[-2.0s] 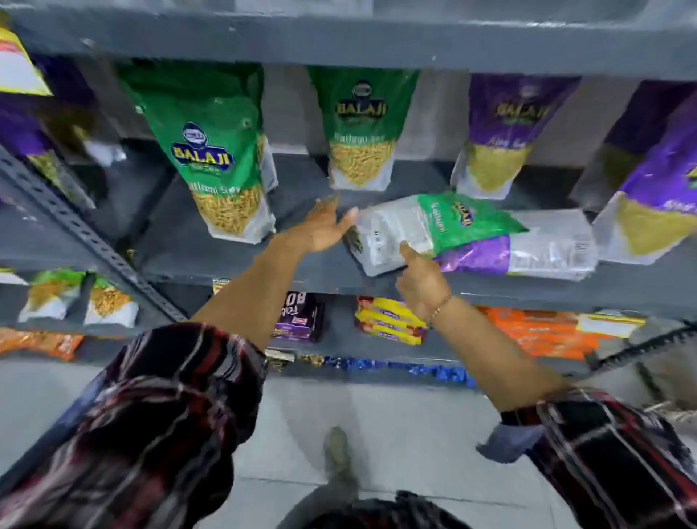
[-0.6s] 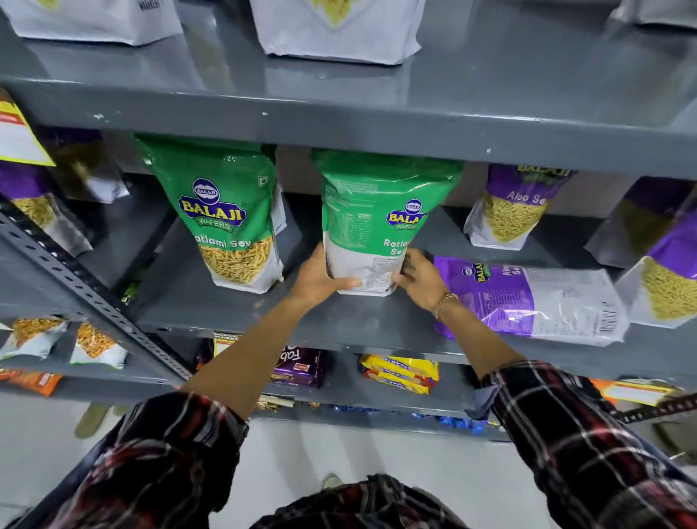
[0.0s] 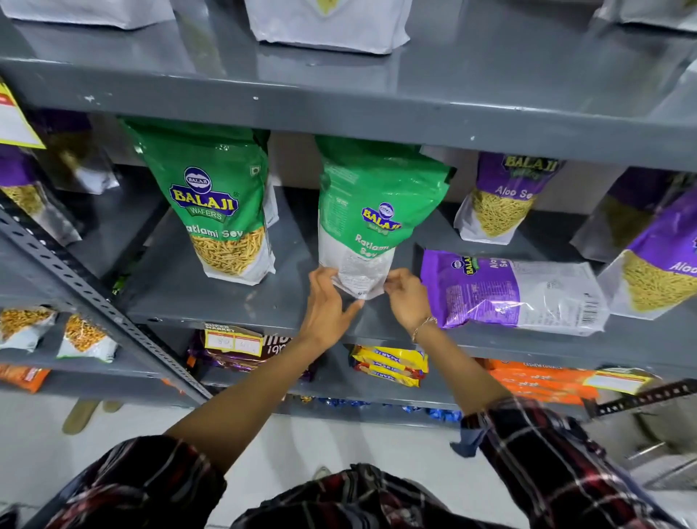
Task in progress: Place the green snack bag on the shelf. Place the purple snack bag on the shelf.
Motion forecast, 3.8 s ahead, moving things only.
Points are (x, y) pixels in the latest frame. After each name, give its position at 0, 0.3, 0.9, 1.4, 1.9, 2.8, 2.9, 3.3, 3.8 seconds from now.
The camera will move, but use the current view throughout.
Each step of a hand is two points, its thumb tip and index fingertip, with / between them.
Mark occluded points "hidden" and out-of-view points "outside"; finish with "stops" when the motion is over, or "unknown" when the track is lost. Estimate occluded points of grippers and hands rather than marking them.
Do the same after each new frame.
purple Balaji Aloo Sev bag: (514, 292) (514, 292) (514, 292) (514, 292) (513, 295) (472, 287) (466, 263) (511, 228) (504, 229)
left hand: (364, 300)/(336, 274) (374, 286)/(327, 258) (326, 268)/(333, 246) (321, 275)/(329, 242) (347, 297)/(345, 295) (526, 307)/(512, 310) (512, 294)/(494, 293) (506, 246)/(492, 234) (522, 297)/(506, 285)
right hand: (391, 288)/(383, 283) (395, 308)/(380, 292) (388, 281)/(393, 235) (375, 284)/(390, 259) (427, 267)/(425, 248) (532, 267)/(558, 284) (535, 267)/(552, 280) (528, 272)/(541, 246) (529, 290)/(534, 258)

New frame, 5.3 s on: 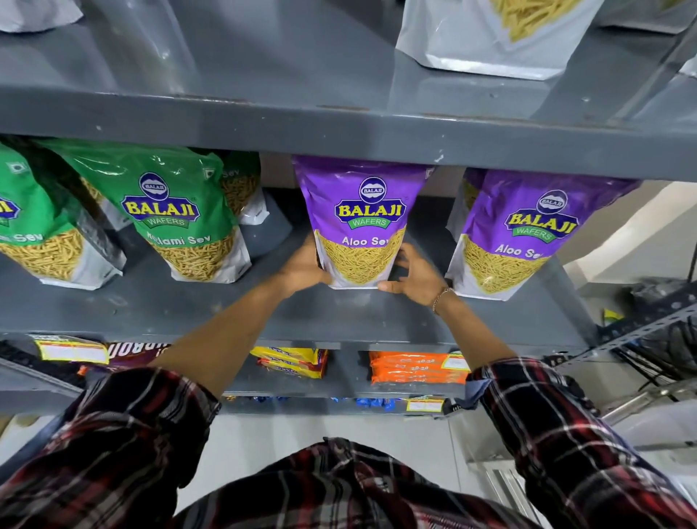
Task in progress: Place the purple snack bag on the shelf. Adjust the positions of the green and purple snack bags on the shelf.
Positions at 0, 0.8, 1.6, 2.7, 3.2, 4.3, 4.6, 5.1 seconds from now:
green Balaji Ratlami Sev bag: (169, 213) (169, 213) (169, 213) (169, 213) (169, 213) (169, 213) (178, 209) (170, 243)
purple Balaji Aloo Sev bag: (363, 220) (366, 250) (364, 268) stops
purple Balaji Aloo Sev bag: (528, 229) (528, 229) (528, 229) (537, 273) (543, 269) (441, 318) stops
left hand: (340, 283)/(335, 239) (351, 331)/(335, 285) (422, 369)/(413, 373) (494, 347)/(468, 315) (494, 344)/(467, 307) (175, 296)/(137, 268) (183, 279)/(165, 238) (183, 308)/(167, 278)
right hand: (377, 286)/(389, 251) (380, 326)/(393, 296) (499, 308)/(510, 305) (529, 350)/(531, 312) (529, 348)/(531, 310) (208, 288)/(239, 249) (218, 282)/(242, 248) (219, 309)/(238, 277)

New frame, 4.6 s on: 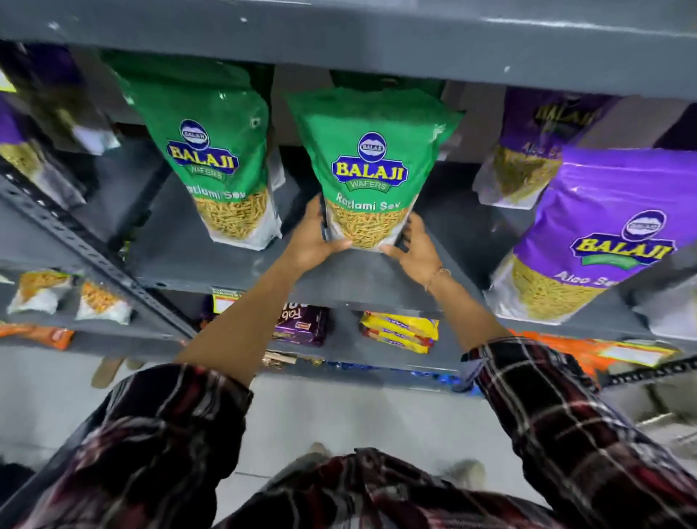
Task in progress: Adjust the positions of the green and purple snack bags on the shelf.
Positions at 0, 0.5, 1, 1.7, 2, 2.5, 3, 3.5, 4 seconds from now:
green Balaji Ratlami Sev bag: (369, 172) (374, 207) (370, 228) (363, 230) stops
green Balaji Ratlami Sev bag: (207, 155) (207, 155) (207, 155) (207, 155) (226, 159) (220, 188) (213, 195) (194, 201) (194, 200)
left hand: (349, 245)/(328, 203) (355, 274)/(333, 243) (350, 295)/(330, 260) (233, 243)/(187, 207) (228, 240)/(209, 205) (212, 273)/(194, 239) (207, 292)/(187, 242) (217, 286)/(204, 251) (217, 287)/(206, 252)
right hand: (381, 251)/(401, 218) (388, 277)/(404, 246) (390, 298)/(405, 266) (261, 278)/(277, 245) (250, 246)/(273, 221) (244, 276)/(264, 253) (212, 262)/(227, 273) (217, 118)/(215, 108) (88, 114)/(122, 90)

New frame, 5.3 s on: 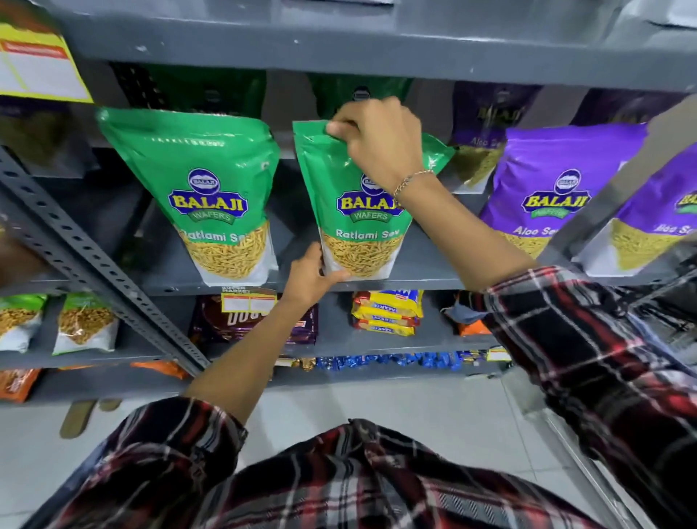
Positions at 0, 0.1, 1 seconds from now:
green Balaji Ratlami Sev bag: (363, 203) (367, 204) (393, 206)
purple Balaji Aloo Sev bag: (550, 194) (550, 194) (564, 203)
left hand: (351, 275)/(328, 256) (353, 280)/(332, 252) (504, 266)/(469, 237)
right hand: (326, 115)/(331, 115) (327, 130)/(331, 112) (542, 139)/(548, 132)

